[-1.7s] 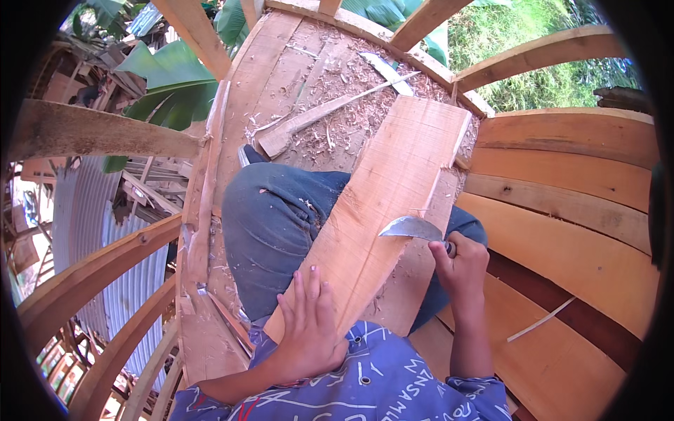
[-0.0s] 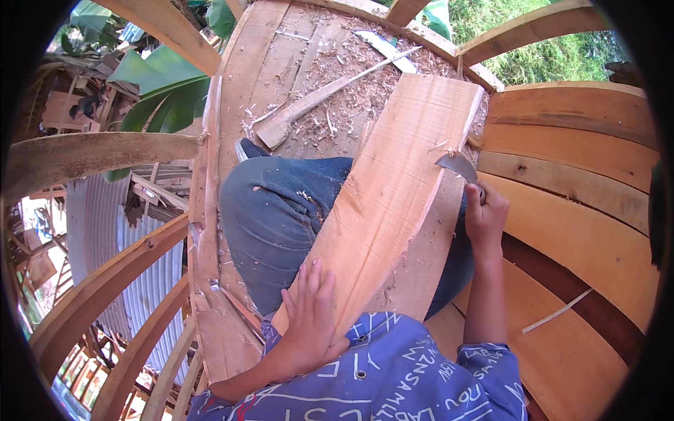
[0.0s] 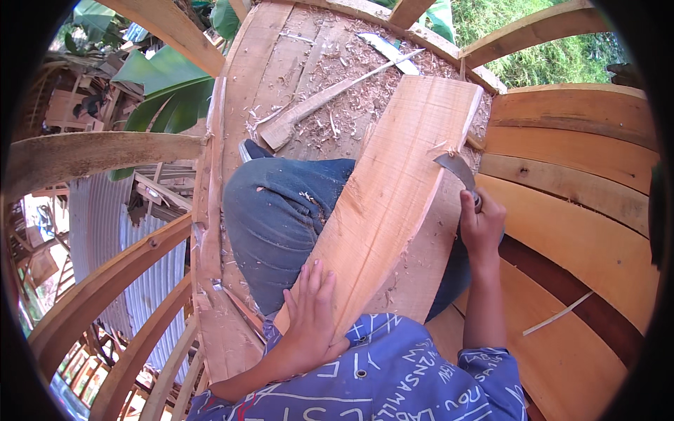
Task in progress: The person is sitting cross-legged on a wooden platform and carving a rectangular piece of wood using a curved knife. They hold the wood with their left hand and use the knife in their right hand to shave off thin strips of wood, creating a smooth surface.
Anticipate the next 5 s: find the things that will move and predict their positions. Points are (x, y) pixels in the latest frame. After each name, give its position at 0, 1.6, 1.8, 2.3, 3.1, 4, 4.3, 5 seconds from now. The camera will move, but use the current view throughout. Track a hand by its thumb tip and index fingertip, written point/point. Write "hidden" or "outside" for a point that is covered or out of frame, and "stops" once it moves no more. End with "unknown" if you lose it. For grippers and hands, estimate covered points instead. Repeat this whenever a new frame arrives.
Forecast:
long notched wooden plank: (385, 202) (313, 189) (317, 188) (340, 240) (366, 248) (428, 220) (445, 224) (432, 221)
curved carving knife: (461, 175) (470, 170) (470, 166) (502, 167) (521, 169) (466, 192) (477, 198) (459, 197)
left hand: (345, 337)/(331, 274) (286, 293)/(266, 272) (266, 318)/(253, 298) (280, 330)/(272, 311) (272, 321)/(250, 310) (379, 287)/(359, 282) (399, 297)/(391, 286) (377, 333)/(378, 274)
right hand: (453, 194)/(470, 207) (459, 184)/(465, 176) (464, 185)/(469, 175) (474, 184)/(474, 184) (486, 182)/(497, 183) (430, 226)/(443, 229) (432, 231)/(446, 232) (452, 224)/(430, 229)

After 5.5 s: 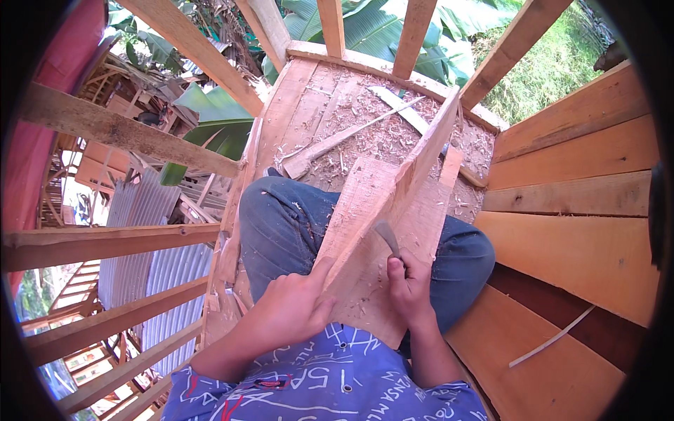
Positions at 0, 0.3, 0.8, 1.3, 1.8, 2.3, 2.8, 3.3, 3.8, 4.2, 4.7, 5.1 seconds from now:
long notched wooden plank: (392, 205) (396, 208) (412, 225) (411, 209) (395, 232) (397, 202) (405, 204) (398, 201) (399, 212) (392, 205) (404, 211) (407, 203)
curved carving knife: (392, 242) (381, 248) (485, 183) (399, 250) (428, 239) (491, 206) (392, 253) (410, 231) (463, 195) (385, 250) (388, 255) (432, 221)
left hand: (331, 302)/(324, 261) (334, 304)/(330, 265) (336, 311)/(338, 278) (341, 309)/(339, 273) (350, 312)/(356, 264) (322, 309)/(334, 266) (319, 313)/(334, 271) (319, 301)/(327, 265) (322, 304)/(330, 270) (319, 302)/(328, 263) (323, 311)/(337, 271) (326, 309)/(334, 268)
right hand: (385, 259)/(390, 268) (376, 253)/(404, 260) (467, 193)/(462, 219) (389, 256)/(420, 265) (425, 238)/(439, 251) (484, 214)/(488, 243) (396, 252)/(421, 261) (402, 240)/(421, 254) (453, 212)/(458, 237) (375, 255)/(410, 260) (392, 255)/(417, 267) (424, 225)/(450, 241)

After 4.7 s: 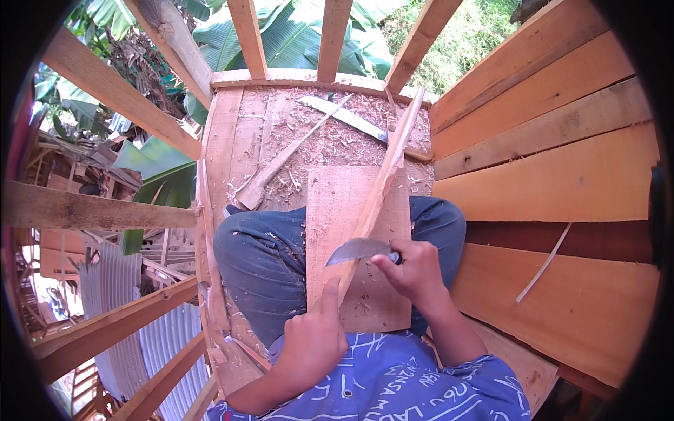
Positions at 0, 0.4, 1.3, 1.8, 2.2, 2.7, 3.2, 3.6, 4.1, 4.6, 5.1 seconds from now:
long notched wooden plank: (373, 205) (372, 197) (360, 199) (378, 190) (358, 193) (357, 195) (363, 191) (360, 197) (355, 216) (338, 236) (342, 232)
curved carving knife: (371, 249) (398, 206) (372, 218) (374, 206) (405, 179) (357, 234) (367, 210) (402, 177) (414, 195) (402, 228) (398, 232)
left hand: (333, 322)/(331, 281) (335, 319)/(327, 279) (330, 316)/(321, 275) (329, 313)/(329, 273) (322, 313)/(316, 273) (325, 313)/(316, 274) (325, 314)/(317, 273) (322, 315)/(317, 275) (270, 342)/(276, 310) (262, 350)/(265, 315) (273, 351)/(270, 314)
right hand: (376, 248)/(400, 251) (393, 211)/(420, 218) (368, 229)/(392, 233) (375, 225)/(382, 221) (402, 201)/(402, 214) (377, 220)/(385, 231) (375, 219)/(389, 226) (400, 202)/(403, 219) (414, 205)/(407, 231) (401, 238)/(407, 247) (396, 239)/(419, 246)

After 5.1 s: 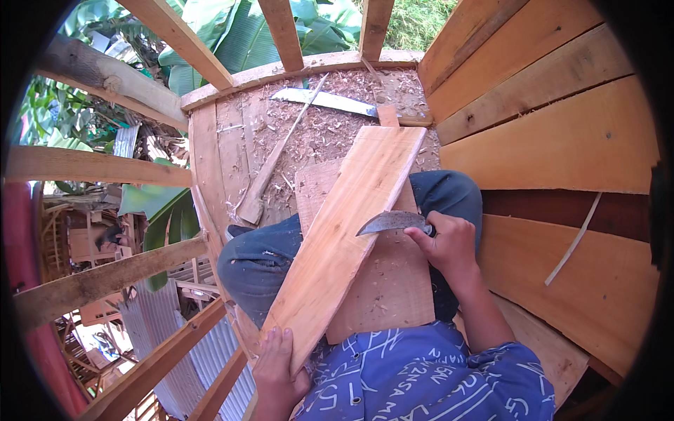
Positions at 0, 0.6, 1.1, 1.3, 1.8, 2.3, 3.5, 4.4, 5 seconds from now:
long notched wooden plank: (345, 232) (346, 231) (350, 223) (352, 222) (338, 216) (341, 217) (342, 208) (352, 205) (357, 210)
curved carving knife: (404, 221) (392, 244) (459, 167) (386, 258) (383, 226) (441, 141) (379, 223) (423, 190) (448, 191)
left hand: (297, 364)/(287, 331) (301, 366)/(289, 329) (303, 366)/(288, 326) (303, 365)/(288, 325) (305, 357)/(290, 318) (310, 358)/(291, 317) (307, 358)/(286, 317) (309, 353)/(287, 323) (303, 305)/(290, 270)
right hand: (403, 231)/(432, 231) (392, 252)/(424, 251) (449, 181)/(470, 203) (389, 259)/(424, 256) (376, 235)/(419, 230) (446, 165)/(469, 189) (377, 223)/(416, 219) (369, 219)/(369, 173) (398, 228)/(393, 225)

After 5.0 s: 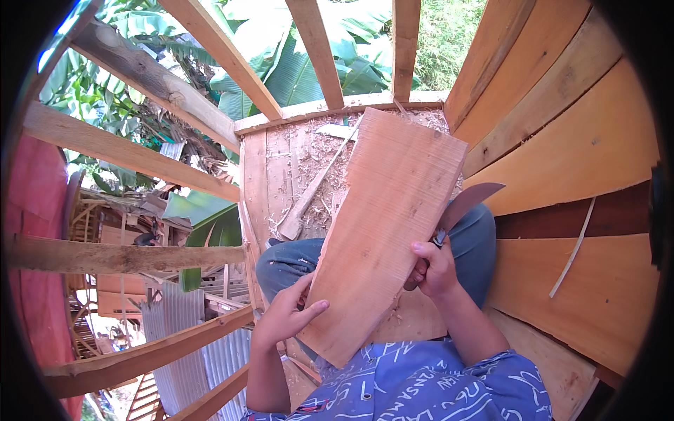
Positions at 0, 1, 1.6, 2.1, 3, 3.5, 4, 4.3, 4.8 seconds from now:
long notched wooden plank: (381, 226) (343, 245) (339, 244) (362, 244) (370, 241) (366, 238) (368, 240) (385, 238) (378, 232)
curved carving knife: (456, 210) (348, 261) (369, 208) (383, 225) (391, 206) (372, 247) (387, 207) (389, 252) (392, 230)
left hand: (327, 306)/(320, 277) (321, 326)/(316, 325) (327, 331)/(317, 337) (333, 323)/(327, 324) (350, 321)/(339, 325) (345, 319)/(336, 322) (348, 320)/(338, 320) (362, 326)/(357, 301) (359, 323)/(356, 299)
right hand: (413, 240)/(410, 239) (363, 265)/(368, 259) (381, 214)/(386, 217) (382, 237)/(396, 250) (388, 213)/(419, 225) (370, 255)/(403, 253) (388, 214)/(411, 227) (391, 253)/(410, 255) (397, 231)/(415, 238)

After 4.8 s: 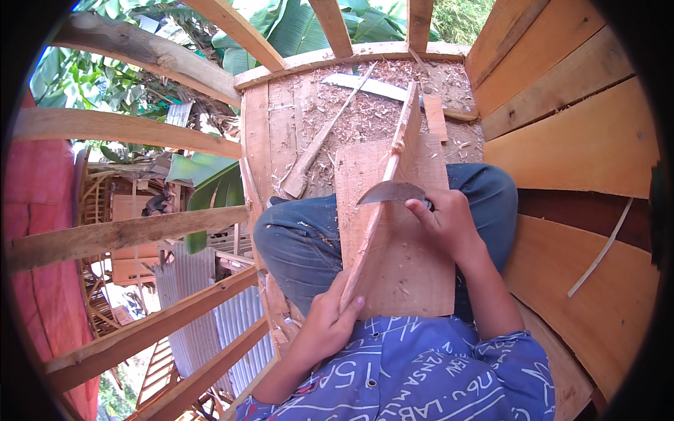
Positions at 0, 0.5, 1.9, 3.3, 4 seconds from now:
long notched wooden plank: (386, 195) (387, 195) (376, 217) stops
curved carving knife: (402, 193) (409, 177) (429, 233) (456, 197) (430, 240)
left hand: (360, 297)/(358, 269) (359, 295)/(357, 268) (350, 303)/(351, 257) (363, 307)/(350, 252) (365, 307)/(350, 251)
right hand: (408, 195)/(428, 203) (410, 191)/(428, 201) (428, 243)/(445, 255) (452, 211)/(481, 232) (421, 250)/(465, 250)

